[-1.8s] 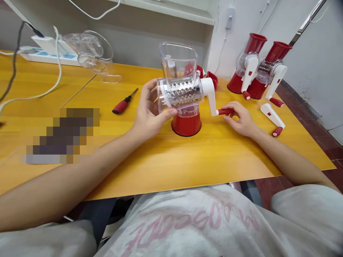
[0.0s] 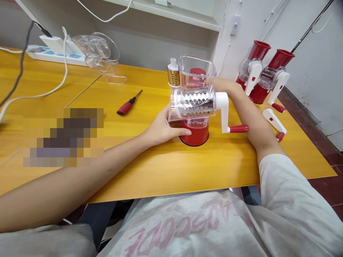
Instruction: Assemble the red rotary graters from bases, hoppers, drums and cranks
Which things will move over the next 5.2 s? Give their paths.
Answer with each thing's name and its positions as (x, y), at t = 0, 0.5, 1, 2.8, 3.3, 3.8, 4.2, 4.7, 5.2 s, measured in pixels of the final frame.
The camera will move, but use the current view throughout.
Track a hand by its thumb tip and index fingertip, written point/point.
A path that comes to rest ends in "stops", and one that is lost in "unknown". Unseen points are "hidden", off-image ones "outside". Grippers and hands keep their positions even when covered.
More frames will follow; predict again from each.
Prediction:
red rotary grater with crank: (196, 105) (196, 105) (196, 105) (196, 107) (196, 107) (223, 103) (238, 94) (243, 90) (240, 82)
red food pusher: hidden (229, 43) (213, 45) (196, 76) (196, 76) (229, 76) (247, 70) (253, 68) (249, 61)
left hand: (193, 136)/(187, 106) (193, 135)/(187, 105) (192, 135)/(188, 105) (195, 142)/(197, 117) (197, 144)/(199, 116) (207, 135)/(216, 114) (220, 121)/(227, 104) (212, 98)/(221, 72) (212, 94)/(213, 87)

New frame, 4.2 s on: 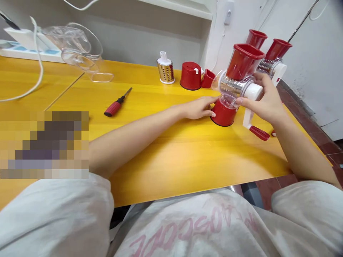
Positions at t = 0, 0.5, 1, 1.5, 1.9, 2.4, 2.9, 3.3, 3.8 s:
red rotary grater with crank: (235, 88) (240, 84) (237, 75) (231, 69) (229, 64) stops
red food pusher: (244, 61) (251, 59) (246, 51) (238, 44) (234, 39) (235, 36) stops
red food pusher: (208, 79) (208, 79) (208, 79) (208, 79) (208, 79) (213, 99) (211, 96) stops
red suction base: (191, 76) (193, 78) (193, 79) (190, 81) (188, 91) (188, 100) (186, 97) (178, 111) (183, 131)
left hand: (217, 117)/(224, 99) (208, 94)/(216, 65) (208, 89)/(209, 81) (200, 84)/(203, 79) (202, 90)/(202, 84) (201, 102)/(209, 85) (191, 108)/(178, 72) (184, 123)/(169, 84) (187, 148)/(184, 103)
right hand: (236, 100)/(246, 70) (239, 90)/(254, 54) (234, 78)/(256, 44) (224, 73)/(245, 39) (225, 64)/(247, 35) (217, 103)/(210, 91) (217, 97)/(211, 94) (213, 98)/(207, 91) (198, 78)/(193, 62)

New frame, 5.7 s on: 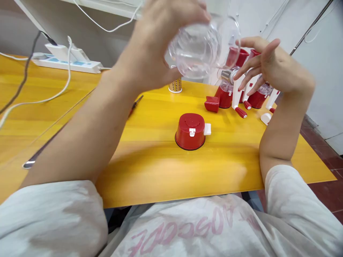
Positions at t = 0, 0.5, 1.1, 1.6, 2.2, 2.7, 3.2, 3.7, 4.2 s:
clear plastic hopper: (201, 44) (210, 46) (198, 81) (199, 98) (194, 100) (197, 99) (202, 98) (199, 96) (200, 95)
left hand: (203, 70)/(200, 22) (208, 59)/outside (200, 129)/(195, 81) (204, 133)/(183, 92) (200, 137)/(193, 109) (196, 132)/(192, 105) (193, 131)/(193, 109) (198, 135)/(193, 107) (198, 136)/(191, 109)
right hand: (266, 44)/(230, 45) (225, 93)/(217, 47) (216, 109)/(194, 85) (196, 95)/(179, 44) (186, 87)/(170, 65) (188, 92)/(172, 65) (189, 99)/(184, 73) (195, 100)/(181, 72) (209, 99)/(178, 65)

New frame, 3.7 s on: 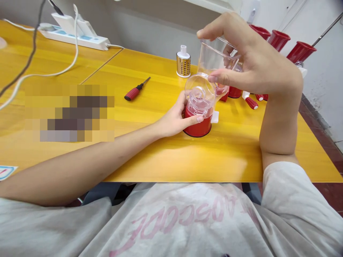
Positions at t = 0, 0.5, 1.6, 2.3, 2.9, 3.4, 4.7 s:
clear plastic hopper: (209, 80) (210, 79) (205, 78) (201, 77) (205, 79) stops
left hand: (204, 122)/(201, 93) (204, 123)/(199, 95) (205, 126)/(202, 99) (205, 127)/(203, 99) (203, 127)/(201, 102) (204, 128)/(203, 98) (205, 130)/(203, 98)
right hand: (206, 80)/(193, 47) (220, 82)/(191, 36) (217, 87)/(187, 34) (218, 85)/(185, 45) (217, 82)/(179, 44) (215, 75)/(183, 35) (195, 80)/(178, 47)

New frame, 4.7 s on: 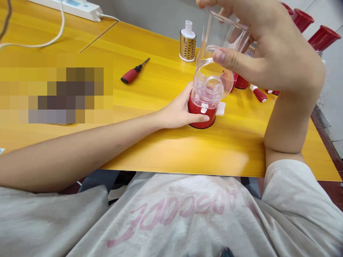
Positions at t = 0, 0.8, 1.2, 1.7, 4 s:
red suction base: (202, 114) (203, 113) (202, 113) (204, 114) (207, 108)
left hand: (209, 121)/(208, 87) (214, 121)/(206, 83) (212, 106)/(210, 83) (215, 112)/(205, 89) unknown
right hand: (205, 60)/(188, 12) (206, 51)/outside (277, 11)/outside (248, 98)/(247, 91) (207, 116)/(209, 82)

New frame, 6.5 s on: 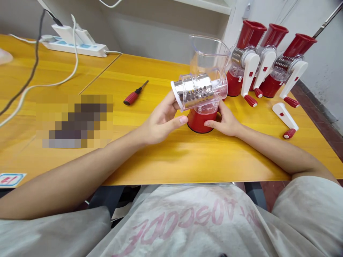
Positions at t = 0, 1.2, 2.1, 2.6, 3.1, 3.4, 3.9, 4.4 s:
clear plastic hopper: (207, 76) (207, 75) (206, 74) (206, 74) (206, 75) (206, 75) (204, 76) (199, 77)
metal grating drum: (193, 91) (204, 89) (207, 87) (206, 87) (205, 89) (205, 89) (202, 91) (196, 91)
white crank with red grip: (286, 119) (286, 119) (286, 119) (284, 115) (277, 110) (266, 102) (239, 105) (237, 108)
left hand: (188, 125)/(196, 88) (204, 118)/(205, 108) (204, 107)/(204, 103) (202, 105)/(206, 98) (195, 101)/(202, 95) (195, 101)/(203, 95) (191, 102)/(197, 97) (184, 95)/(192, 97)
right hand: (203, 126)/(202, 98) (202, 125)/(202, 99) (241, 104)/(256, 111) (277, 111)/(290, 115) unknown

